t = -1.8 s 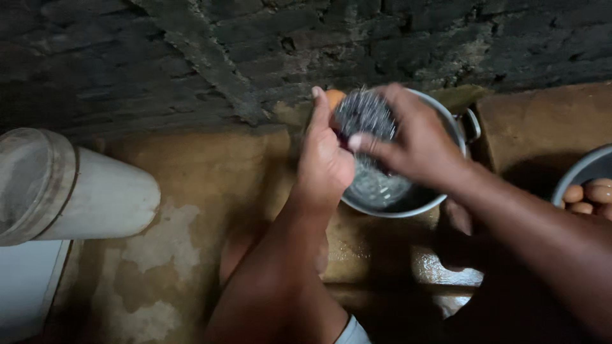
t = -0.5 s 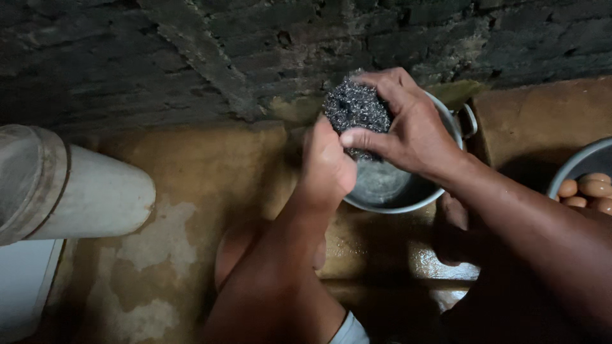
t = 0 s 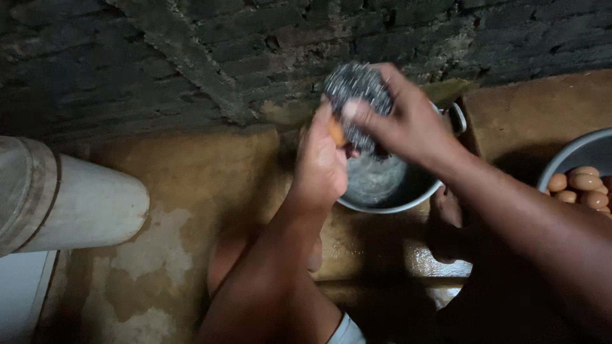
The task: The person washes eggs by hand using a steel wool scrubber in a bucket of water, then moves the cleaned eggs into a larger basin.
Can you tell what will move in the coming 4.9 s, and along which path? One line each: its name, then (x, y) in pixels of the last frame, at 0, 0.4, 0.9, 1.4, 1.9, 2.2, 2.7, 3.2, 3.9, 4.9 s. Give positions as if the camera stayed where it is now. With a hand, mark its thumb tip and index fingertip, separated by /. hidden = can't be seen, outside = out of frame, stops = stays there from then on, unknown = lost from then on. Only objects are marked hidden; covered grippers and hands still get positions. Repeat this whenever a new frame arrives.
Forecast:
steel wool scrubber: (360, 100) (359, 107) (365, 99) (344, 113) (350, 119) (359, 103) (346, 111) (345, 103) (362, 98) (351, 109)
brown egg: (337, 131) (336, 128) (334, 124) (332, 122) (330, 121) (329, 120) hidden hidden (330, 120) (330, 128)
left hand: (325, 98)/(344, 98) (312, 92)/(344, 101) (336, 88)/(355, 83) (299, 96)/(330, 92) (309, 89)/(335, 91) (310, 87)/(343, 91) (318, 102)/(325, 92) (323, 109)/(352, 101) (310, 97)/(339, 103) (322, 97)/(348, 93)
right hand: (348, 109)/(353, 80) (344, 126)/(354, 77) (351, 112)/(361, 76) (338, 148)/(340, 96) (339, 149)/(346, 90) (346, 121)/(358, 79) (331, 150)/(347, 77) (331, 142)/(343, 72) (348, 113)/(358, 72) (342, 156)/(343, 78)

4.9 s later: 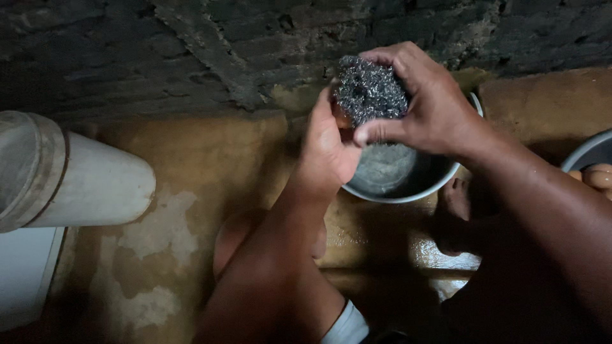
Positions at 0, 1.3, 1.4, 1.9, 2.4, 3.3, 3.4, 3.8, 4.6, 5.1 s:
steel wool scrubber: (370, 92) (382, 82) (398, 69) (382, 80) (398, 73) (397, 60) (382, 80) (374, 91) (402, 62) (382, 85)
brown egg: (343, 114) (349, 111) (358, 105) (351, 112) (354, 105) (361, 105) (354, 108) (357, 107) stops
left hand: (337, 80)/(364, 77) (336, 86)/(369, 83) (340, 71)/(371, 75) (341, 83)/(368, 78) (339, 72)/(362, 87) (335, 82)/(374, 83) (335, 90)/(365, 82) (337, 79)/(362, 79) (345, 75)/(380, 77) (354, 98)/(369, 94)
right hand: (359, 141)/(363, 59) (365, 111)/(379, 54) (376, 80)/(392, 48) (364, 111)/(383, 49) (376, 104)/(386, 56) (373, 78)/(390, 43) (365, 129)/(382, 44) (364, 146)/(368, 56) (375, 86)/(395, 41) (365, 126)/(381, 54)

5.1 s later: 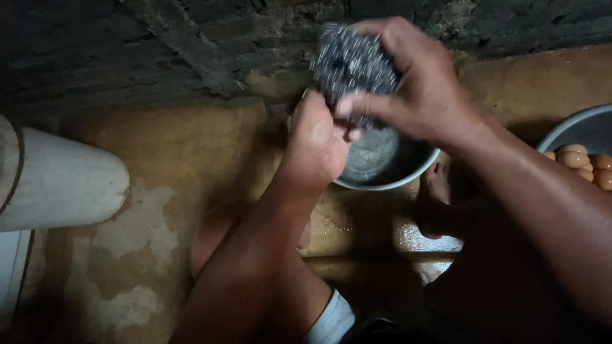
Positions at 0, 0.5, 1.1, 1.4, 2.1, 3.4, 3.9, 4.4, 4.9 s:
steel wool scrubber: (355, 67) (369, 49) (373, 44) (371, 45) (367, 55) (356, 62) (391, 45) (365, 54) (361, 54)
left hand: (328, 82)/(344, 78) (317, 61)/(345, 71) (317, 56)/(348, 80) (312, 55)/(341, 73) (330, 63)/(347, 76) (311, 58)/(345, 58) (320, 51)/(350, 57) (311, 64)/(343, 59) (314, 71)/(342, 55)
right hand: (338, 113)/(352, 32) (350, 101)/(365, 12) (350, 79)/(360, 15) (349, 85)/(359, 18) (350, 92)/(358, 22) (333, 121)/(352, 29) (359, 51)/(376, 18) (339, 91)/(360, 38) (336, 117)/(363, 9)

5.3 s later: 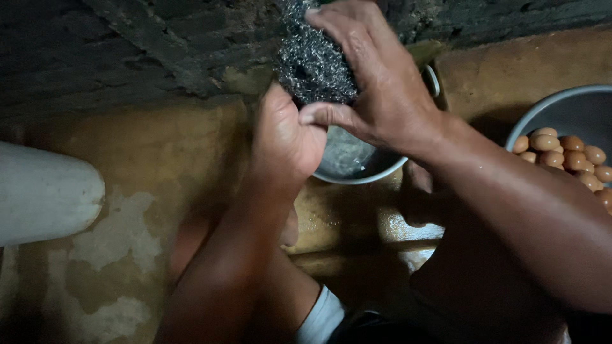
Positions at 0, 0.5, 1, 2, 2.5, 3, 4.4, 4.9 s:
steel wool scrubber: (314, 59) (337, 34) (322, 53) (341, 34) (341, 42) (358, 42) (373, 28) (357, 35)
brown egg: (304, 87) (308, 83) (298, 87) (319, 94) (311, 97) (331, 88) (332, 78) (321, 78)
left hand: (302, 60)/(321, 42) (292, 57)/(311, 44) (285, 65)/(304, 51) (299, 58)/(322, 69) (294, 56)/(312, 54) (317, 56)/(330, 58) (365, 99)/(308, 34) (337, 97)/(320, 51)
right hand: (299, 123)/(312, 13) (310, 73)/(333, 2) (304, 105)/(320, 16) (318, 57)/(338, 18) (313, 77)/(329, 14) (335, 37)/(337, 30) (347, 29)/(353, 39) (337, 58)/(345, 10)

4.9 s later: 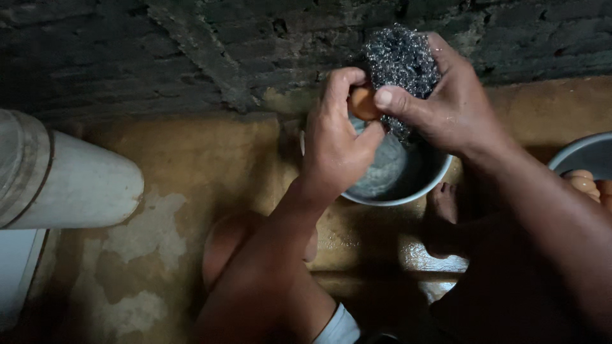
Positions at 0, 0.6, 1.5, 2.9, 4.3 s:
steel wool scrubber: (401, 69) (392, 71) (392, 69) (365, 88) hidden
brown egg: (365, 102) (357, 104) (358, 111) (348, 103) hidden
left hand: (378, 119)/(367, 80) (346, 90)/(355, 74) (341, 88)/(355, 83) (327, 75)/(345, 83) (317, 103)/(317, 87)
right hand: (382, 86)/(390, 48) (367, 104)/(380, 54) (363, 88)/(379, 56) (362, 91)/(375, 73) (384, 151)/(386, 145)

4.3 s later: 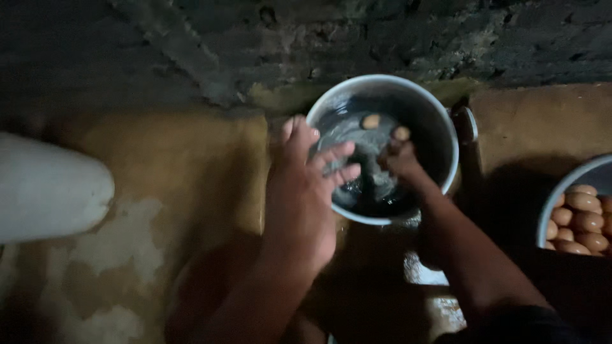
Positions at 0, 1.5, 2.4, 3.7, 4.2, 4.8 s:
brown egg: hidden (502, 106) outside hidden hidden hidden
brown egg: (371, 121) (371, 121) (371, 121) (371, 121) (371, 120) (347, 154)
left hand: (316, 144)/(316, 119) (330, 115)/(325, 112) (314, 117)/(318, 137) (315, 111)/(311, 107) unknown
right hand: (383, 161)/(385, 156) (501, 123)/(488, 104) outside (368, 145)/(378, 139) (371, 134)/(376, 133) (344, 158)/(359, 163)

